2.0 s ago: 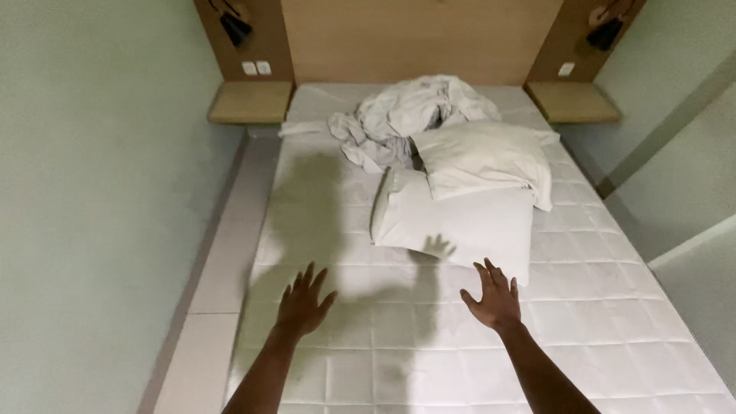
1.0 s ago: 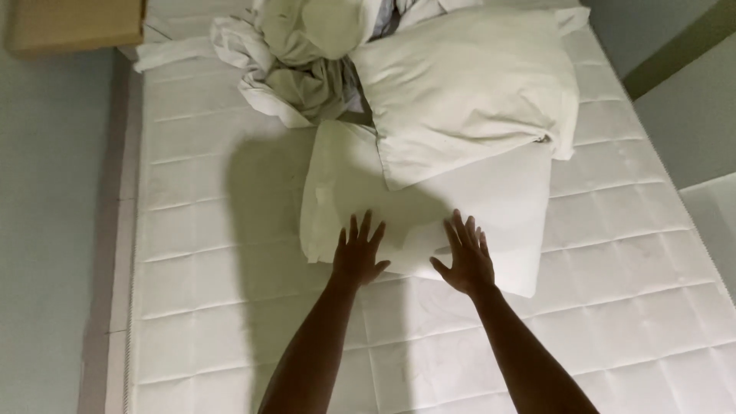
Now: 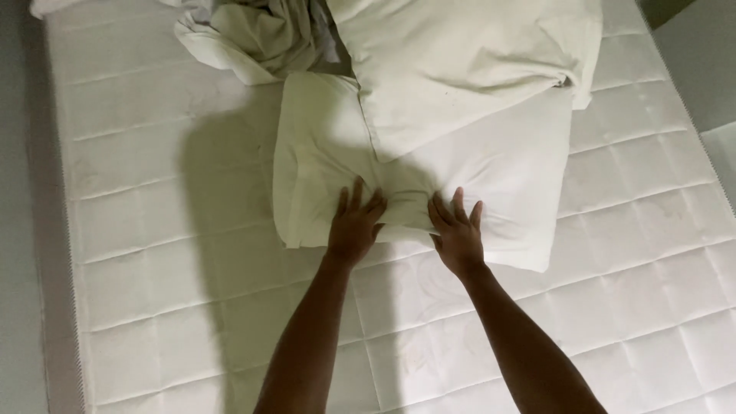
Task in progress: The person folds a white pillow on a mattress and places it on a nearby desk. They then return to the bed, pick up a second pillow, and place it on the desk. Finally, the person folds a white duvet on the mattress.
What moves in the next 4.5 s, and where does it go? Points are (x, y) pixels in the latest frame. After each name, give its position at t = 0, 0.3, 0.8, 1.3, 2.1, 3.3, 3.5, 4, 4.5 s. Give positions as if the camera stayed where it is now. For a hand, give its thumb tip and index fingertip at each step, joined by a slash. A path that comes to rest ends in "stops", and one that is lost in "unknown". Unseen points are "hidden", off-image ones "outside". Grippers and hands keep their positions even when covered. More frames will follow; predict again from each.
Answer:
white pillow: (420, 175) (416, 186) (409, 234) (424, 240) (416, 265) (422, 256) (428, 258) (448, 302) (472, 360)
left hand: (382, 227)/(386, 199) (382, 248)/(384, 224) (370, 305)/(372, 278) (380, 291)/(371, 253) (395, 219)/(384, 186) (400, 215)/(392, 181) (412, 208)/(399, 177) (440, 297)/(427, 255) outside/(453, 389)
right hand: (431, 235)/(429, 200) (437, 253)/(432, 222) (425, 311)/(422, 281) (449, 298)/(463, 274) (430, 219)/(446, 187) (423, 207)/(420, 189) (434, 228)/(430, 206) (458, 341)/(460, 314) outside/(510, 395)

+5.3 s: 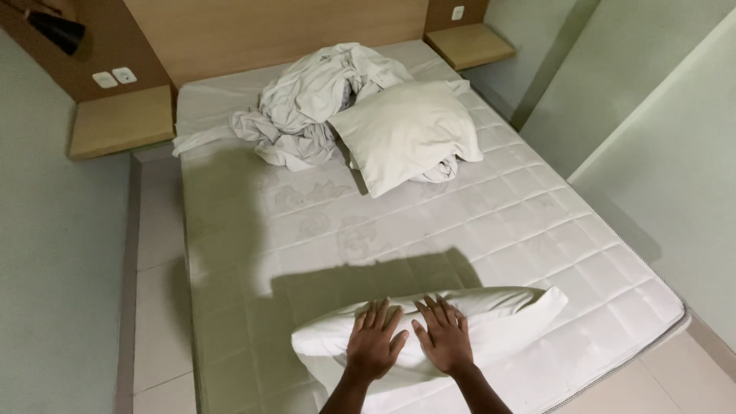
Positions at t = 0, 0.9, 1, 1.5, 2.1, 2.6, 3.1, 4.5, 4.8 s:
white pillow: (425, 336) (428, 333) (426, 334) (420, 348) (416, 344) (416, 333) (413, 330) (415, 326) (410, 331)
left hand: (406, 334)/(399, 307) (410, 333)/(401, 309) (419, 329)/(402, 315) (407, 327)/(394, 308) (417, 339)/(413, 313) (420, 357)/(411, 306) (414, 349)/(412, 311) (425, 333)/(411, 289) (420, 338)/(411, 297)
right hand: (415, 325)/(420, 301) (445, 323)/(449, 296) (443, 324)/(448, 297) (437, 341)/(446, 312) (430, 328)/(440, 301) (428, 325)/(435, 297) (411, 367)/(415, 300) (411, 346)/(419, 289) (413, 360)/(417, 297)

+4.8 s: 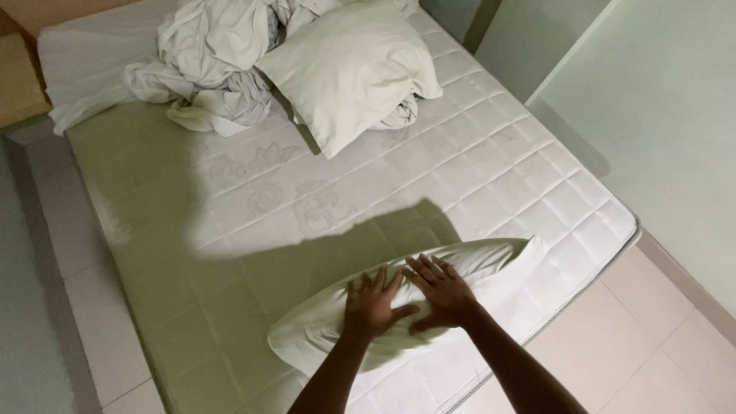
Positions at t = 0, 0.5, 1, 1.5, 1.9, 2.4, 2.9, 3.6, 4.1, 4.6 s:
white pillow: (405, 304) (413, 327) (420, 325) (430, 315) (432, 311) (439, 317) (434, 309) (429, 306) (428, 303) (437, 313)
left hand: (417, 310)/(398, 268) (425, 342)/(413, 308) (429, 337)/(423, 320) (421, 320)/(413, 292) (400, 311)/(392, 276) (411, 315)/(415, 283) (419, 339)/(430, 283) (418, 335)/(423, 280) (423, 333)/(424, 280) (421, 328)/(439, 293)
right hand: (413, 333)/(405, 267) (415, 345)/(419, 294) (427, 335)/(430, 307) (423, 338)/(436, 290) (398, 329)/(412, 280) (448, 343)/(462, 288) (439, 325)/(456, 278) (424, 340)/(442, 275) (420, 331)/(440, 273) (440, 336)/(447, 294)

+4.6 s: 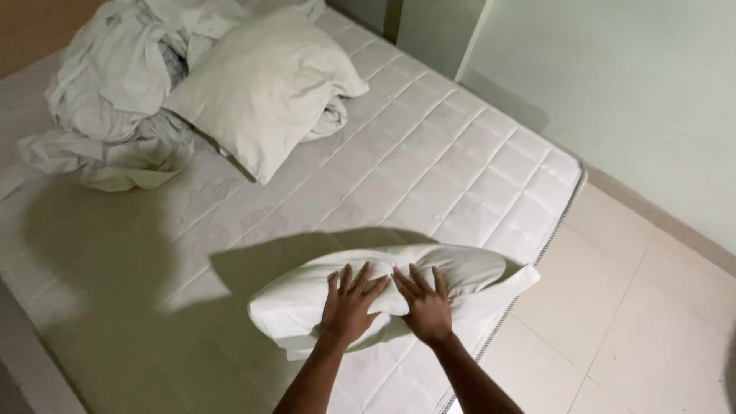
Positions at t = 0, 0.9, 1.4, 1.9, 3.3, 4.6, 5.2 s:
white pillow: (389, 294) (565, 373) outside outside outside outside outside
left hand: (377, 314)/(385, 275) (561, 381)/(598, 369) outside outside outside outside outside
right hand: (397, 316)/(394, 274) (599, 409)/(612, 365) outside outside outside outside outside

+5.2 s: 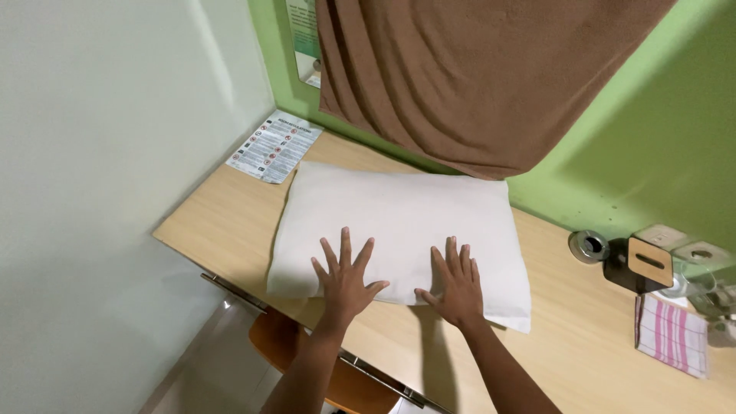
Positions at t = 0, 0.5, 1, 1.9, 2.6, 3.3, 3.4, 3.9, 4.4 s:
white pillow: (400, 239) (403, 249) (403, 248) (418, 235) (418, 235) hidden hidden hidden hidden
left hand: (387, 285)/(371, 240) (368, 282)/(368, 237) (370, 280)/(369, 237) (357, 301)/(347, 263) outside outside unknown
right hand: (416, 293)/(434, 245) (399, 296)/(426, 260) (400, 292)/(425, 257) (407, 298)/(416, 260) (331, 373)/(310, 325) outside outside outside unknown

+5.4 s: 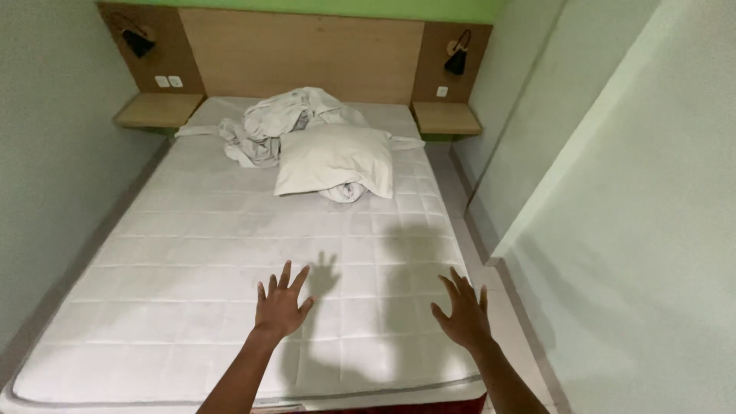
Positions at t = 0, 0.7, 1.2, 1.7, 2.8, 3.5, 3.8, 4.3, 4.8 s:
left hand: (313, 299)/(306, 267) (401, 252)/(388, 226) (432, 238)/(417, 215) (424, 196)/(409, 178) (414, 136)/(398, 126) (377, 124)/(361, 117) (365, 124)/(350, 118) (352, 130)/(337, 128) (340, 134)/(330, 127)
right hand: (433, 306)/(442, 275) (506, 261)/(511, 231) (531, 233)/(529, 211) (504, 183)/(500, 167) (451, 127)/(443, 114) (407, 114)/(399, 103) (394, 112)/(386, 102) (371, 121)/(363, 113) (350, 125)/(342, 116)

